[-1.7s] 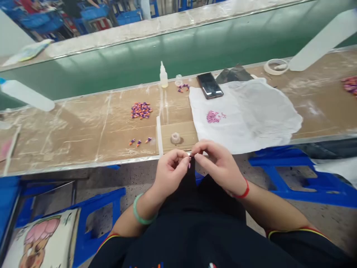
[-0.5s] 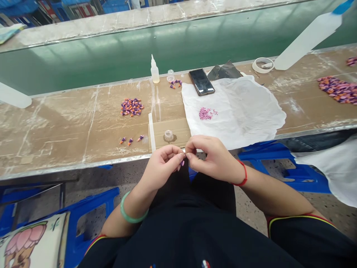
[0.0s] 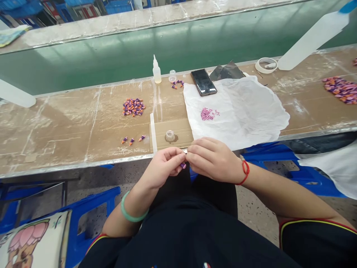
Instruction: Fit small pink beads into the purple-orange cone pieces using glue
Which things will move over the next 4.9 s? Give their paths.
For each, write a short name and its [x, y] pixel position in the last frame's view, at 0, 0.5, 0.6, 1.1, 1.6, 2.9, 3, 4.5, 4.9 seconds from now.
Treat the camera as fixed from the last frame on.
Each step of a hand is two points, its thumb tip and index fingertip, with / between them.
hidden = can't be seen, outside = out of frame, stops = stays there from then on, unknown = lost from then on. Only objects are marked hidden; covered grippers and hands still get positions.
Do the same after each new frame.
purple-orange cone piece: [184, 164] [185, 159] [185, 159] [171, 152] [162, 145] [157, 149] [161, 152] [170, 153] [152, 144]
small pink bead: hidden hidden hidden hidden hidden [165, 148] [168, 151] [172, 151] hidden
left hand: [192, 154]/[181, 163] [182, 157]/[183, 166] [181, 157]/[183, 165] [170, 147]/[170, 149] [163, 146]/[165, 147] [162, 153]/[157, 149] [166, 156]/[161, 151] [171, 154]/[171, 150] [153, 142]/[156, 143]
right hand: [188, 160]/[185, 164] [189, 156]/[189, 161] [188, 156]/[189, 161] [182, 146]/[185, 152] [173, 132]/[175, 134] [166, 147]/[171, 151] [170, 150]/[174, 156] [179, 148]/[171, 150] [196, 132]/[187, 131]

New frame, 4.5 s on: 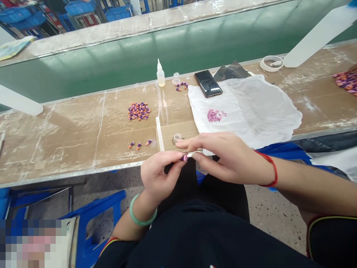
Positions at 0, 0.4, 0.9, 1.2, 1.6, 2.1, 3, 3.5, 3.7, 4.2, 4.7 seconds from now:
purple-orange cone piece: [184, 158] [161, 148] [146, 144] stops
purple-orange cone piece: hidden hidden hidden hidden [145, 123] [171, 150] [182, 158] [205, 146] [208, 146] [209, 149] [210, 152]
left hand: [183, 159]/[185, 156] [161, 145]/[165, 147] [140, 122]/[140, 121] [141, 118]/[141, 120] [147, 124]/[143, 123] [172, 149]/[170, 150] [183, 156]/[181, 158] [206, 145]/[206, 150] [210, 145]/[210, 150] [211, 147]/[206, 153] [218, 143]/[205, 152]
right hand: [193, 153]/[185, 155] [207, 135]/[197, 134] [210, 131]/[205, 132] [214, 130]/[208, 132] [227, 121]/[224, 124] [221, 122]/[220, 123] [219, 122]/[218, 124] [215, 136]/[218, 142] [214, 141]/[214, 149] [215, 146]/[218, 151] [213, 147]/[212, 153]

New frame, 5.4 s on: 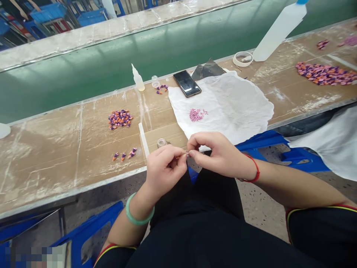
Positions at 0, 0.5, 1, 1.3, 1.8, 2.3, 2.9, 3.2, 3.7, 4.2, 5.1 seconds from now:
purple-orange cone piece: [187, 155] [181, 154] [159, 155] [157, 155] [153, 155] [143, 154] [152, 156] [154, 157] [155, 157] [158, 156] [126, 150]
small pink bead: [188, 153] hidden hidden hidden hidden [154, 151] [158, 155] [160, 156] [159, 156] [161, 156] hidden
left hand: [183, 153]/[185, 161] [179, 152]/[179, 160] [163, 156]/[161, 156] [162, 156]/[160, 156] [161, 156]/[159, 156] [149, 157]/[148, 156] [156, 161]/[153, 158] [158, 161]/[156, 158] [159, 160]/[156, 159] [161, 158]/[160, 157] [111, 129]/[113, 130]
right hand: [191, 153]/[194, 158] [186, 151]/[187, 156] [171, 140]/[173, 144] [162, 138]/[166, 142] [161, 141]/[166, 143] [153, 151]/[158, 153] [160, 155]/[160, 158] [164, 155]/[165, 161] [162, 156]/[164, 163] [166, 155]/[166, 162] [193, 136]/[189, 141]

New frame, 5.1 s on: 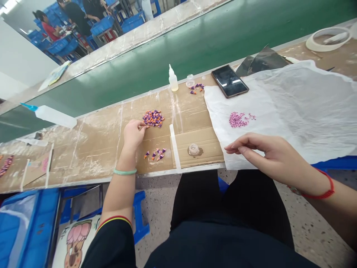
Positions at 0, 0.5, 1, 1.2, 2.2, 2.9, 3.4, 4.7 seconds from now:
purple-orange cone piece: hidden [145, 125] [162, 147] [177, 164] [227, 159] [228, 172] [216, 169] [183, 160]
small pink bead: hidden hidden hidden hidden [231, 157] [232, 168] [220, 164] hidden
left hand: [144, 127]/[145, 128] [146, 130]/[148, 127] [162, 147]/[159, 147] [179, 163]/[179, 166] [229, 158]/[229, 165] [228, 168]/[225, 175] [217, 163]/[215, 169] [187, 162]/[185, 159]
right hand: [238, 147]/[231, 152] [264, 134]/[256, 135] [248, 127]/[246, 129] [242, 126]/[242, 128] [235, 152]/[239, 161] [236, 164]/[238, 171] [224, 163]/[228, 170] [195, 146]/[199, 151]

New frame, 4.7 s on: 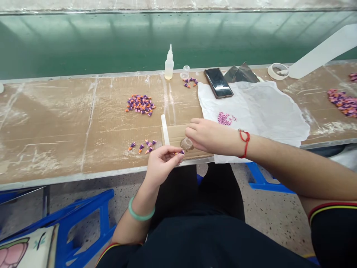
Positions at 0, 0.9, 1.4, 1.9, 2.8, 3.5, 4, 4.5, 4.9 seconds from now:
purple-orange cone piece: [181, 153] [201, 166] [235, 165] [229, 167] [220, 164] [157, 142] hidden hidden hidden
purple-orange cone piece: hidden hidden hidden hidden hidden hidden hidden [146, 115] [156, 131]
small pink bead: hidden [205, 163] hidden hidden [221, 161] hidden hidden hidden hidden
left hand: [187, 155]/[182, 152] [207, 168]/[202, 162] unknown
right hand: [190, 140]/[197, 144] [209, 166]/[216, 169] [227, 172]/[247, 164] [235, 171]/[247, 172] [227, 163]/[224, 170] [224, 141]/[218, 143] [245, 126]/[239, 128] [241, 124]/[237, 126] [232, 124]/[229, 126]

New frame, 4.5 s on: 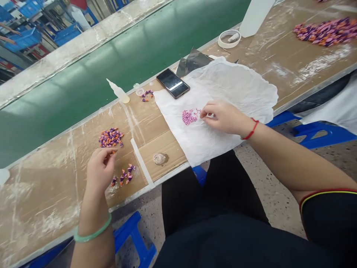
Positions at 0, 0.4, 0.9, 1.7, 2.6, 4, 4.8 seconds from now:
purple-orange cone piece: [113, 152] [120, 166] [145, 175] [171, 177] [187, 190] [174, 179] [150, 177]
small pink bead: hidden hidden hidden [191, 127] hidden [175, 174] [156, 157]
left hand: [115, 154]/[118, 153] [120, 168]/[120, 165] [142, 175]/[141, 176] [168, 173]/[171, 174] [188, 185]/[188, 188] [173, 176]/[174, 176] [152, 180]/[152, 177]
right hand: [204, 118]/[203, 121] [197, 120]/[197, 123] [196, 122]/[196, 125] [192, 129]/[195, 133] [188, 173]/[183, 185] [180, 174]/[185, 178] [157, 158]/[162, 158]

